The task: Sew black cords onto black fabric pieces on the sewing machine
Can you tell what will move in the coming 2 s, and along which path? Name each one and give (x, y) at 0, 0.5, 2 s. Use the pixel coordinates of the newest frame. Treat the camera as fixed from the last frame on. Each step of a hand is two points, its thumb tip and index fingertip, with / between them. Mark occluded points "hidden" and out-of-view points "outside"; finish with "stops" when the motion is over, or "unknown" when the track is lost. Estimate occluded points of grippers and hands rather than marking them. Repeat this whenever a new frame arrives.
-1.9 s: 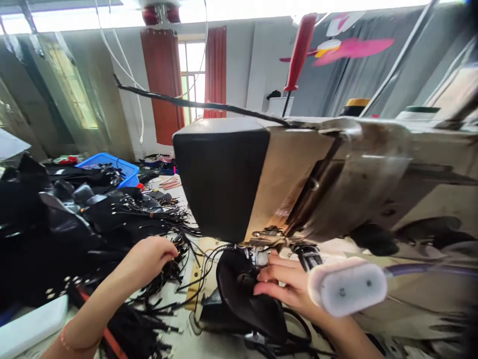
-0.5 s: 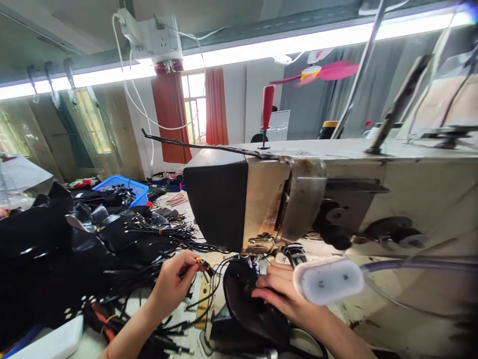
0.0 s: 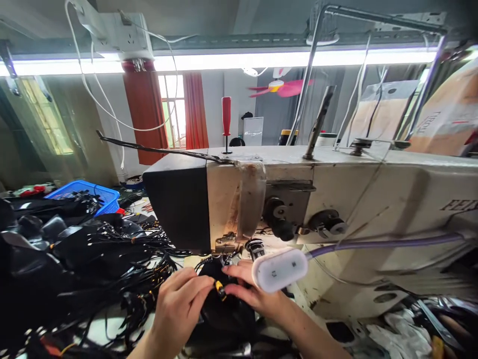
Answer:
black fabric piece: (223, 314) (224, 321) (219, 302)
black cord with gold tip: (220, 289) (210, 287) (224, 266)
left hand: (204, 281)/(213, 286) (201, 284)/(200, 268) (222, 264)/(222, 267)
right hand: (229, 294)/(224, 273) (233, 308)/(219, 309) (235, 286)/(225, 280)

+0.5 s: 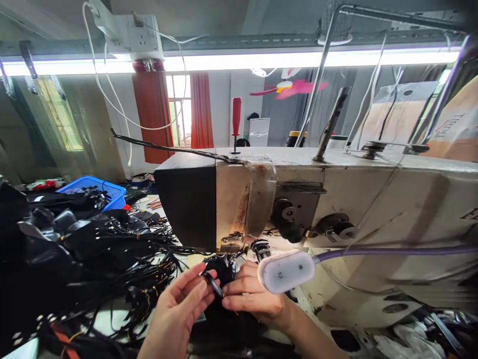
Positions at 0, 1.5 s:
black fabric piece: (228, 319) (222, 300)
black cord with gold tip: (214, 285) (227, 265)
left hand: (205, 281)/(204, 265) (226, 263)/(226, 266)
right hand: (237, 307)/(223, 307) (238, 286)/(228, 279)

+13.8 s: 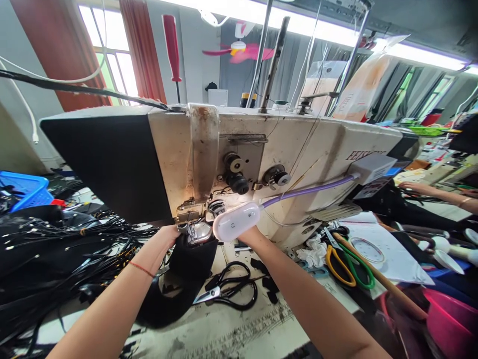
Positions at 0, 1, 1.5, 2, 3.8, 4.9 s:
black fabric piece: hidden hidden hidden (185, 281) (209, 265) (188, 263)
black-handled scissors: (226, 289) (226, 289) (226, 289) (226, 289) (375, 250) (349, 237)
small teal thread snips: hidden (264, 279) (282, 270) (281, 266) (286, 268) (286, 268)

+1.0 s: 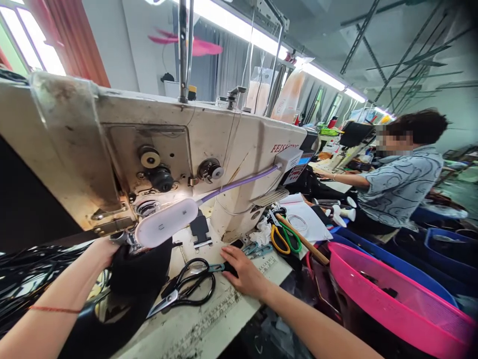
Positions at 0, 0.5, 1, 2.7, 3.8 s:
black fabric piece: hidden hidden (130, 297) (153, 273) (127, 277)
black-handled scissors: (183, 289) (183, 289) (183, 289) (299, 221) (274, 216)
small teal thread snips: (221, 267) (237, 255) stops
right hand: (225, 272)/(218, 258) (247, 263)/(241, 256) (242, 271)/(238, 271) (305, 224)/(304, 225) (143, 275)/(144, 284)

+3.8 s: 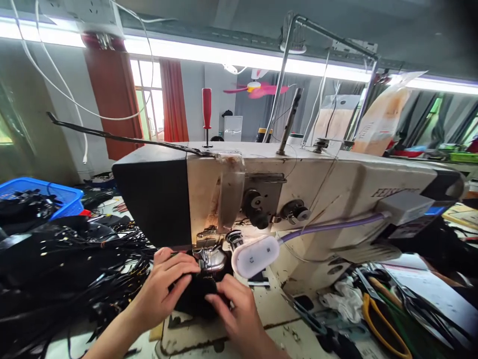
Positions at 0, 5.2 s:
left hand: (192, 279)/(199, 278) (158, 279)/(168, 280)
right hand: (212, 298)/(212, 308) (235, 239)/(233, 237)

